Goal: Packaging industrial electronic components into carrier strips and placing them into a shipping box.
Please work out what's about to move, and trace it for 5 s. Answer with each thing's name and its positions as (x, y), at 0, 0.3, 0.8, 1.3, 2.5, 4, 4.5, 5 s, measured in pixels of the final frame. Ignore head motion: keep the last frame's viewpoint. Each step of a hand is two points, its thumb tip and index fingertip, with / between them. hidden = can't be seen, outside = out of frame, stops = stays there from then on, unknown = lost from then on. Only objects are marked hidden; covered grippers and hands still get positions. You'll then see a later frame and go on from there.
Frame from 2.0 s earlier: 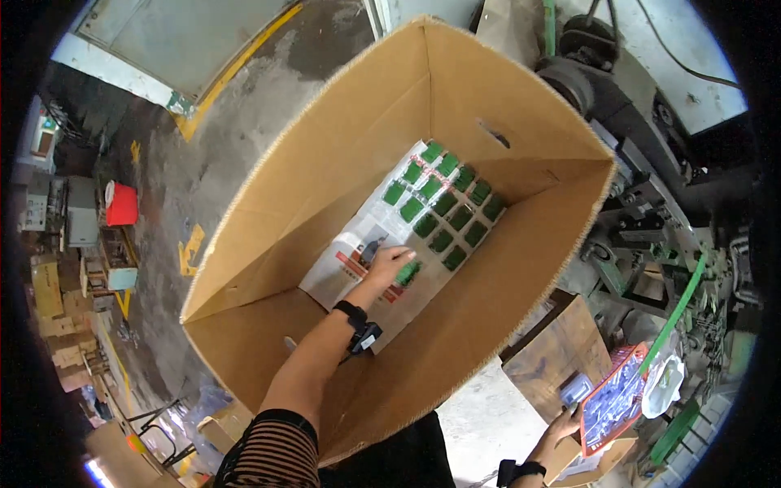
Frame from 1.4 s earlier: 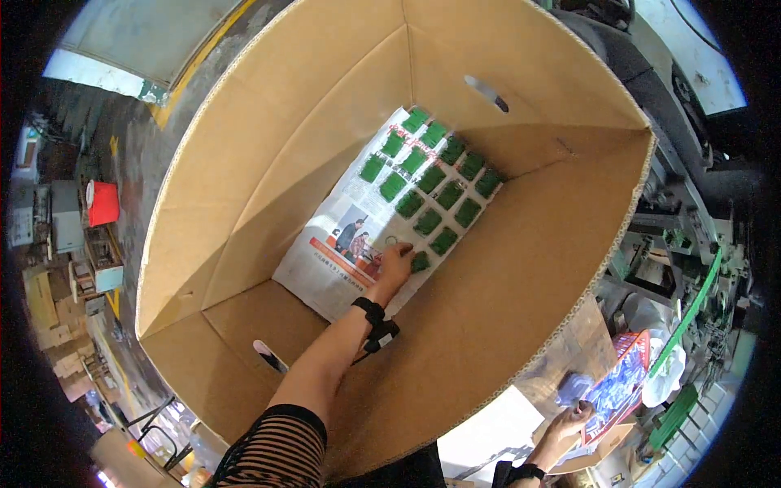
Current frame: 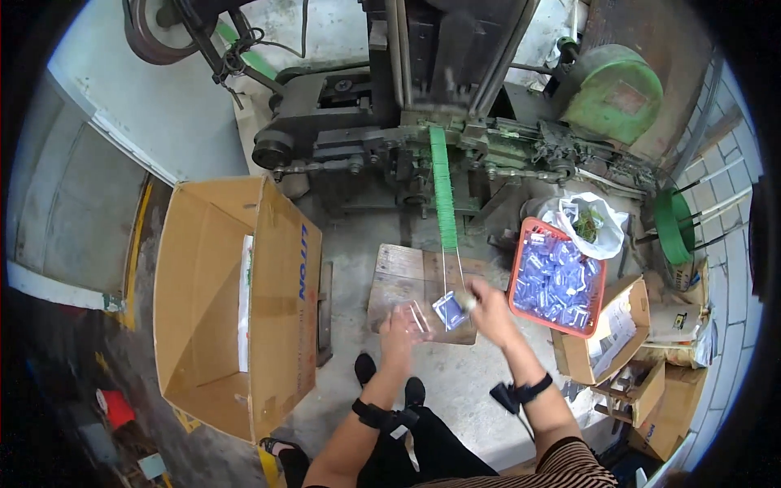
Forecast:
stack of green clips: hidden (450, 238) (456, 303) (452, 313) (245, 304) hidden hidden hidden
clear plastic case: (415, 321) (449, 346) (458, 320) (453, 317) (245, 304) hidden hidden hidden
clear plastic case: hidden hidden hidden hidden hidden (405, 322) (414, 353) (422, 343)
left hand: (398, 307)/(416, 306) (433, 327)/(451, 331) (435, 303)/(458, 304) (433, 300)/(453, 302) (245, 296)/(246, 297) (384, 309)/(404, 302) (396, 336)/(420, 341) (406, 325)/(428, 332)
right hand: (462, 299)/(461, 284) (470, 247)/(455, 227) (471, 246)/(456, 219) (462, 305)/(455, 297) (484, 310)/(486, 304) (425, 332)/(425, 330) (465, 207)/(463, 199) (461, 200)/(459, 195)

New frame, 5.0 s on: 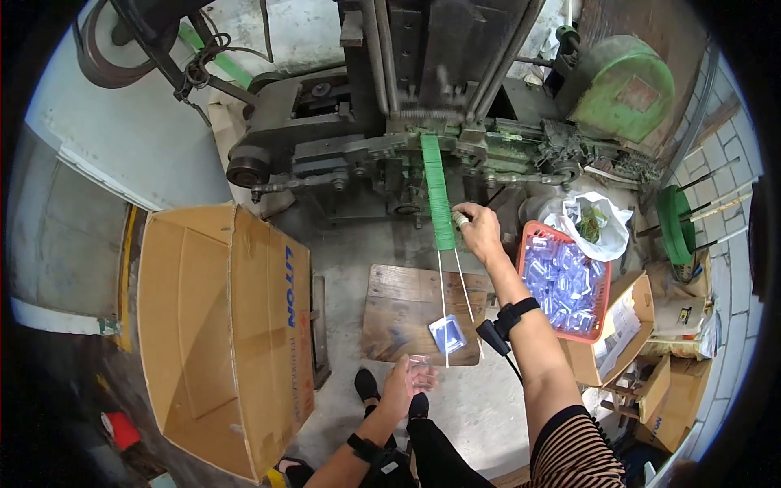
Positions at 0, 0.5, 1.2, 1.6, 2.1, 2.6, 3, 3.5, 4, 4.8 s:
stack of green clips: hidden hidden (455, 317) (449, 344) (464, 380) (222, 363) (261, 340) (271, 328) stops
clear plastic case: (421, 372) (420, 361) (461, 360) (448, 349) (464, 380) (222, 363) (261, 340) (271, 328) stops
left hand: (404, 356)/(428, 360) (404, 346)/(425, 347) (443, 348)/(465, 349) (429, 336)/(450, 331) (454, 354)/(464, 362) (210, 344)/(225, 344) (253, 328)/(254, 328) (264, 337)/(260, 335) (281, 345)/(292, 344) (302, 342)/(299, 342)
right hand: (458, 216)/(456, 210) (482, 221)/(482, 215) (477, 299)/(465, 294) (463, 329)/(455, 321) (481, 368)/(474, 353) (477, 332)/(483, 321) (483, 330)/(490, 319) (485, 334)/(490, 328) (479, 332)/(481, 335) (485, 333)/(488, 332)

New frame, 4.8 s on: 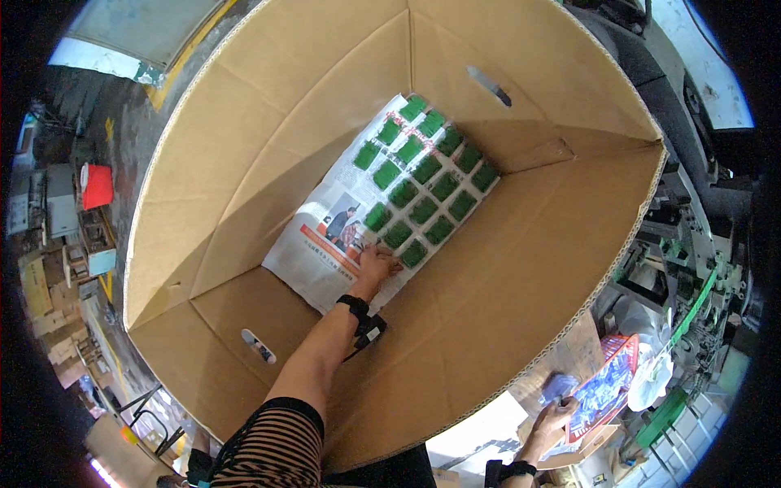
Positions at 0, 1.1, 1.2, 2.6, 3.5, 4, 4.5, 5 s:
stack of green clips: hidden hidden hidden (681, 330) (573, 425) (540, 450) (501, 487) (323, 211)
left hand: (397, 258)/(392, 254) (368, 226)/(360, 210) (371, 227)/(362, 210) (542, 402)/(537, 401) (580, 406)/(580, 410) (547, 429)/(545, 431) (523, 468)/(521, 463) (313, 185)/(318, 190)
right hand: (560, 400)/(563, 403) (562, 399)/(564, 401) (562, 399)/(564, 401) (663, 360)/(690, 331) (586, 424)/(590, 413) (548, 458)/(556, 449) (527, 474)/(537, 467) (549, 394)/(557, 391)

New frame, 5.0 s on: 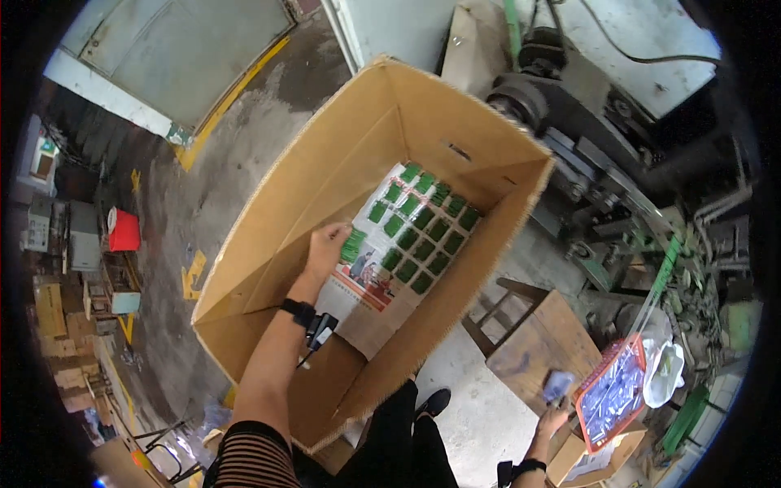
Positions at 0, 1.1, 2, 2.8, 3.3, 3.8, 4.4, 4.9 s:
stack of green clips: (353, 245) hidden hidden hidden hidden hidden hidden (382, 237)
stack of green clips: hidden hidden (654, 276) (633, 314) (614, 342) (571, 419) (513, 440) (354, 258)
left hand: (345, 226)/(349, 230) (346, 289)/(360, 271) (499, 390)/(501, 396) (528, 399)/(533, 414) (549, 403)/(551, 414) (580, 398)/(581, 407) (536, 420)/(540, 424) (342, 235)/(358, 237)
right hand: (557, 396)/(566, 394) (572, 405)/(573, 405) (658, 297)/(675, 260) (664, 289)/(669, 262) (631, 339)/(631, 330) (584, 426)/(591, 413) (556, 418)/(560, 411) (559, 395)/(571, 385)

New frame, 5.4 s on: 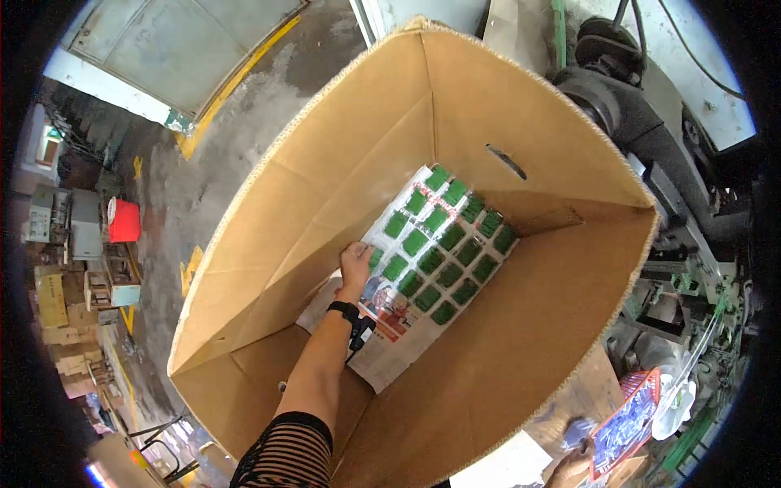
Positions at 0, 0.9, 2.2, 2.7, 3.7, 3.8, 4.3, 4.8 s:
left hand: (373, 249)/(370, 246) (309, 266)/(317, 261) outside outside/(612, 487) (589, 480)/(574, 477) (588, 481)/(573, 478) (592, 477)/(577, 474) (597, 473)/(589, 471)
right hand: (585, 448)/(591, 440) (577, 438)/(580, 432) outside outside (680, 384)/(678, 380) (675, 393)/(676, 389) (674, 382)/(672, 378) (658, 416)/(656, 412)

